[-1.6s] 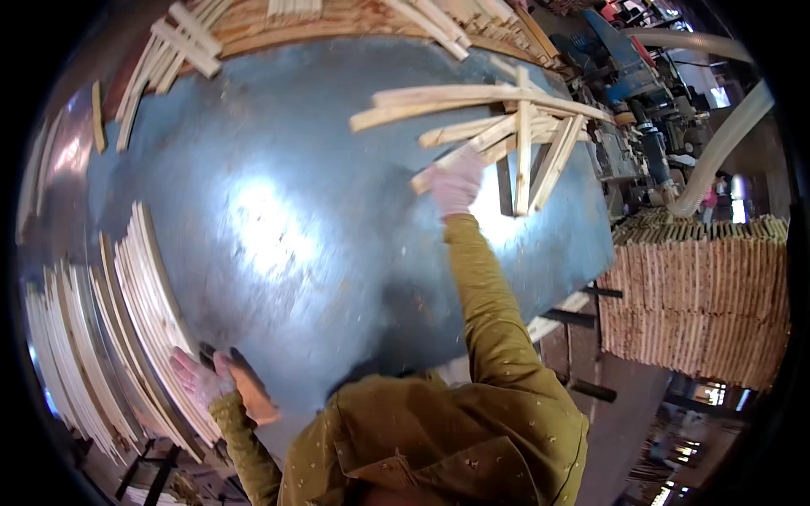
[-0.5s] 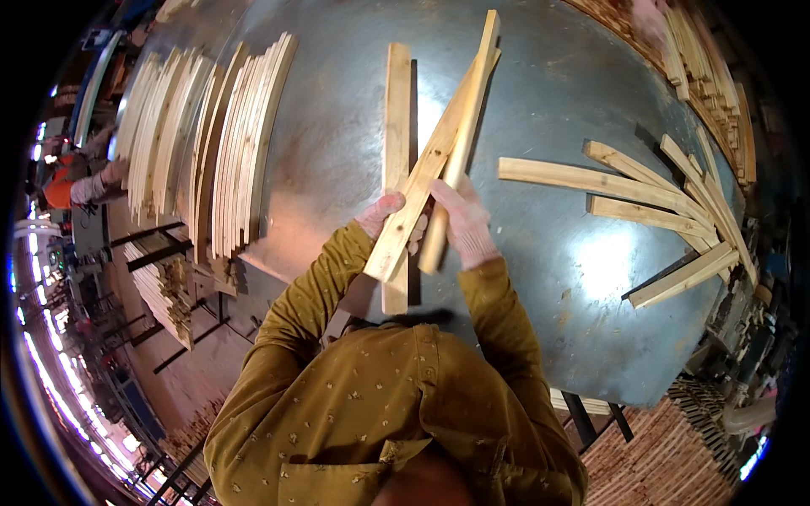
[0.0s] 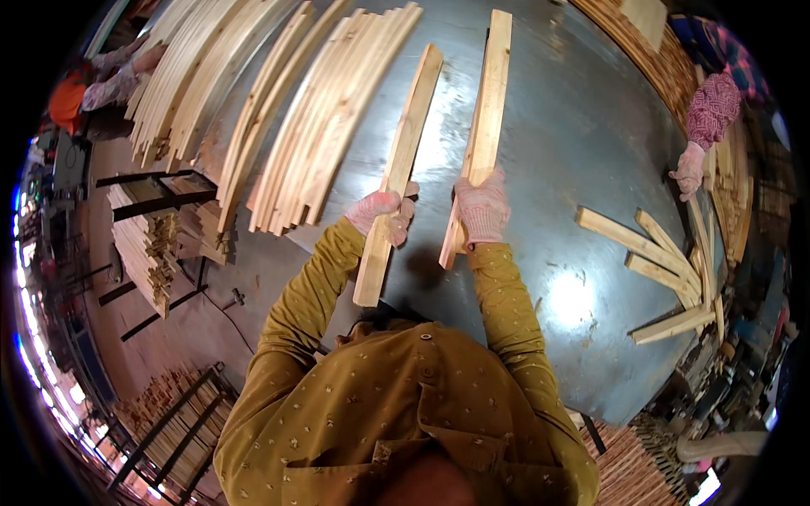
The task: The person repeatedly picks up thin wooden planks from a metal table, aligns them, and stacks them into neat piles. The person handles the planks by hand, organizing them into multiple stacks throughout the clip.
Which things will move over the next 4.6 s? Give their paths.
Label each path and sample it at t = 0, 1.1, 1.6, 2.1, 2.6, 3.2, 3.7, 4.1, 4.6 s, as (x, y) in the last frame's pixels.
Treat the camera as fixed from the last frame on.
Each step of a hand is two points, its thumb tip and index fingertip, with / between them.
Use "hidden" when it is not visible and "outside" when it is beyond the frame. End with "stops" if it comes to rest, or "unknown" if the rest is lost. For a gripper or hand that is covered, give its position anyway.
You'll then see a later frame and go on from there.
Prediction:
knotty wooden plank: (402, 158) (383, 113) (368, 129) hidden hidden hidden hidden hidden hidden
yellowish wooden plank: (486, 126) (441, 122) (454, 141) (378, 122) hidden hidden hidden hidden hidden
wide bundle of planks: (323, 114) (323, 114) (323, 114) (335, 112) (387, 150) (395, 152) (380, 140) stops
pale wooden plank: hidden hidden hidden hidden hidden hidden (407, 110) (284, 91) hidden
left hand: (388, 191)/(417, 193) (329, 183)/(311, 144) (359, 187)/(346, 148) (292, 145)/(266, 128) (341, 191)/(323, 177) (408, 60)/(394, 46) (396, 159)/(374, 115) (288, 107)/(271, 101) (271, 108)/(261, 88)
right hand: (464, 181)/(493, 170) (447, 157)/(417, 152) (474, 157)/(439, 154) (354, 174)/(387, 150) (389, 214)/(422, 186) (434, 217)/(457, 191) (336, 228)/(358, 184) (352, 226)/(365, 176) (419, 197)/(441, 167)

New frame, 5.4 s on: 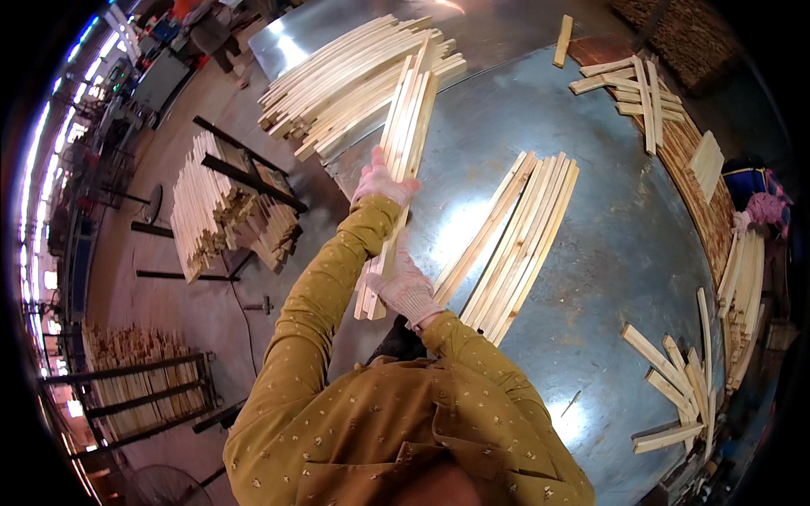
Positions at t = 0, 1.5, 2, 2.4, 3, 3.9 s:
wide bundle of planks: (513, 240) (504, 247) (477, 217) (477, 217) (493, 234) (489, 189)
narrow bundle of planks: (400, 164) (270, 171) (182, 199) hidden hidden hidden
left hand: (417, 185)/(374, 153) (298, 225)/(261, 204) (201, 209)/(185, 211) (211, 193)/(206, 193) (484, 202)/(481, 168) (470, 183)/(464, 164)
right hand: (372, 279)/(411, 232) (525, 256)/(539, 262) (476, 219)/(517, 222) (419, 206)/(456, 195) (533, 233)/(557, 226) (481, 217)/(509, 215)

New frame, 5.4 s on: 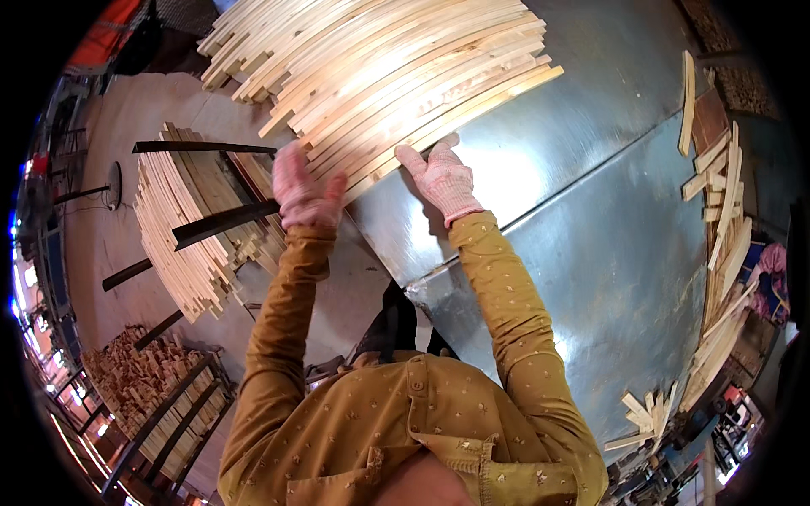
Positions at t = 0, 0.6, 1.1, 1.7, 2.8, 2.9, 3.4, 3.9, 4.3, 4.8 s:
wide bundle of planks: (424, 111) (403, 101) (403, 101) (403, 101) hidden hidden hidden hidden hidden hidden
long pale plank: hidden (413, 134) (316, 170) (147, 307) hidden hidden hidden hidden hidden hidden
thin wooden plank: hidden hidden hidden hidden hidden hidden (629, 426) (644, 423) (629, 426) (653, 406)
thin wooden plank: hidden hidden hidden hidden hidden hidden (637, 408) (637, 408) (633, 409) (629, 393)
left hand: (343, 172)/(298, 142) (302, 185)/(314, 178) (202, 240)/(223, 201) (177, 335)/(186, 298) (191, 248)/(186, 241) (203, 254)/(196, 244) (531, 368)/(536, 348) (616, 392)/(637, 379) (582, 431)/(580, 421) (597, 431)/(597, 416)
right hand: (402, 154)/(463, 141) (520, 54)/(541, 48) (550, 107)/(564, 95) (433, 183)/(441, 169) (448, 309)/(472, 295) (458, 345)/(480, 333) (499, 422)/(508, 419) (557, 447)/(564, 444) (626, 410)/(634, 405) (673, 381)/(666, 371)

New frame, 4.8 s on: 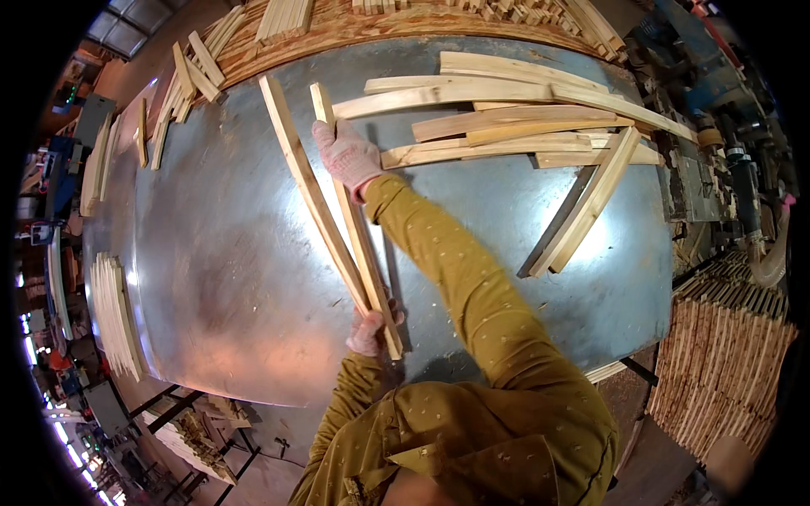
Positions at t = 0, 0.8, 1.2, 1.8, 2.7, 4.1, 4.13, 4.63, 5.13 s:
thin wooden plank: (313, 200) (292, 254) (308, 272) hidden hidden hidden hidden hidden hidden
thin wooden plank: (354, 225) (329, 256) (351, 250) hidden hidden hidden hidden hidden hidden
thin wooden plank: (481, 149) (331, 220) (348, 253) hidden hidden hidden hidden hidden hidden
bundle of wooden planks: hidden hidden hidden (275, 295) (236, 334) (229, 328) stops
thin wooden plank: hidden hidden hidden (440, 204) (440, 204) (294, 280) (286, 289) (251, 325) hidden
reddish wooden plank: hidden hidden hidden hidden hidden hidden hidden (535, 181) (403, 258)
left hand: (375, 318)/(375, 297) (361, 298)/(377, 294) (353, 316)/(346, 308) (338, 340)/(346, 327) (291, 372)/(261, 372) (284, 351)/(247, 347) (286, 350)/(247, 345) (325, 323)/(285, 295) (408, 291)/(393, 276)
right hand: (312, 136)/(328, 141) (382, 264)/(379, 233) (394, 312)/(380, 299) (348, 347)/(353, 310) (431, 115)/(431, 78) (291, 255)/(301, 251) (284, 264)/(292, 257) (496, 212)/(530, 210) (421, 303)/(428, 299)

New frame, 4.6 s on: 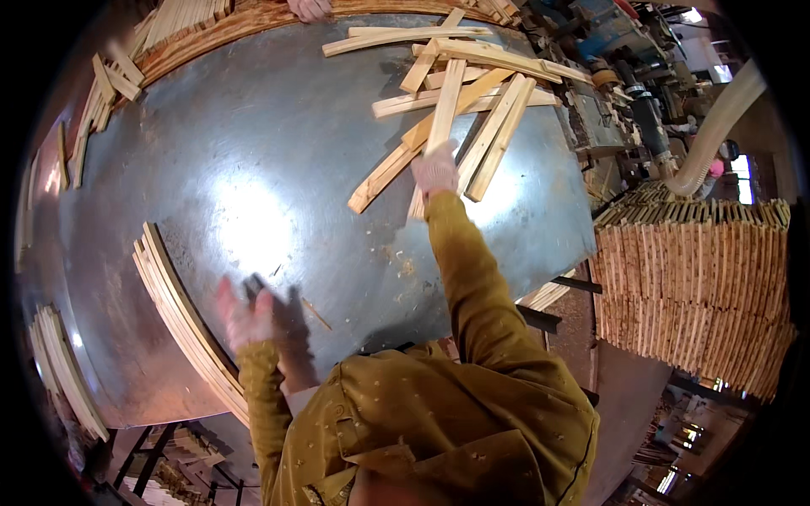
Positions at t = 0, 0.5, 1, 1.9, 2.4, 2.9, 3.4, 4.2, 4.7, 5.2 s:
bundle of wooden planks: (184, 323) (184, 323) (184, 323) (184, 323) (184, 323) (191, 349) (207, 345) (183, 328) stops
reddish wooden plank: (440, 126) (328, 218) (220, 304) (205, 330) hidden hidden hidden hidden hidden hidden
reddish wooden plank: hidden (351, 208) (275, 257) (242, 281) hidden hidden hidden hidden hidden hidden
slim wooden plank: hidden hidden hidden hidden hidden hidden hidden (154, 395) (128, 351) (142, 361)
pale wooden plank: hidden hidden hidden hidden hidden hidden hidden hidden (322, 141) (255, 218)
left hand: (268, 292)/(222, 274) (342, 238)/(322, 236) (201, 322)/(224, 290) (195, 394)/(193, 390) (221, 427)/(231, 439) (264, 411)/(273, 398) (259, 411)/(278, 384) (176, 377)/(173, 372) (160, 377)/(144, 383) (292, 273)/(289, 256)
right hand: (410, 155)/(440, 151) (355, 254)/(359, 254) (288, 302)/(297, 292) (270, 332)/(270, 313) (250, 322)/(242, 292) (143, 236)/(135, 211) (141, 241)/(132, 209) (212, 308)/(189, 284) (288, 179)/(274, 170) (371, 178)/(344, 122)

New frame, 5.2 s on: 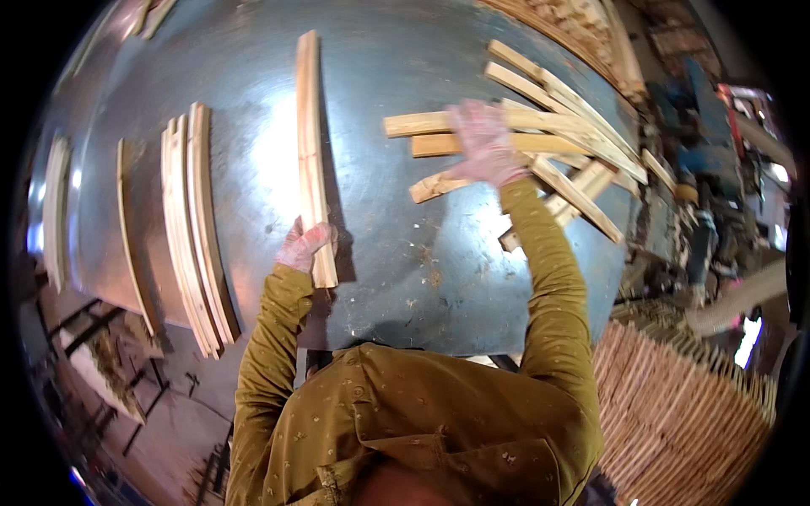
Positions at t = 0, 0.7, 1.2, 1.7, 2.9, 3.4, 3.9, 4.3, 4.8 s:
pale wooden plank: (311, 158) (208, 198) (201, 219) (201, 219) hidden hidden hidden hidden hidden
pair of orange-toned planks: (487, 133) (396, 168) (319, 215) (299, 207) (157, 212) (164, 6) hidden hidden hidden
tan wooden plank: hidden hidden hidden hidden hidden hidden (306, 109) (336, 155) (203, 207)
long wooden plank: hidden hidden hidden hidden (384, 41) (384, 41) (384, 41) (480, 78) (419, 110)
left hand: (322, 232)/(325, 213) (226, 283)/(202, 280) (313, 290)/(302, 263) (288, 288)/(247, 266) (181, 288)/(194, 256) (231, 258)/(193, 239) (258, 203)/(272, 184) (328, 223)/(347, 218) (222, 304)/(186, 291)
right hand: (441, 178)/(445, 112) (369, 119)/(363, 125) (324, 224)/(323, 225) (297, 220)/(292, 221) (229, 250)/(234, 255) (194, 36)/(221, 16) (315, 129)/(306, 111) (493, 104)/(497, 67) (410, 126)/(409, 88)

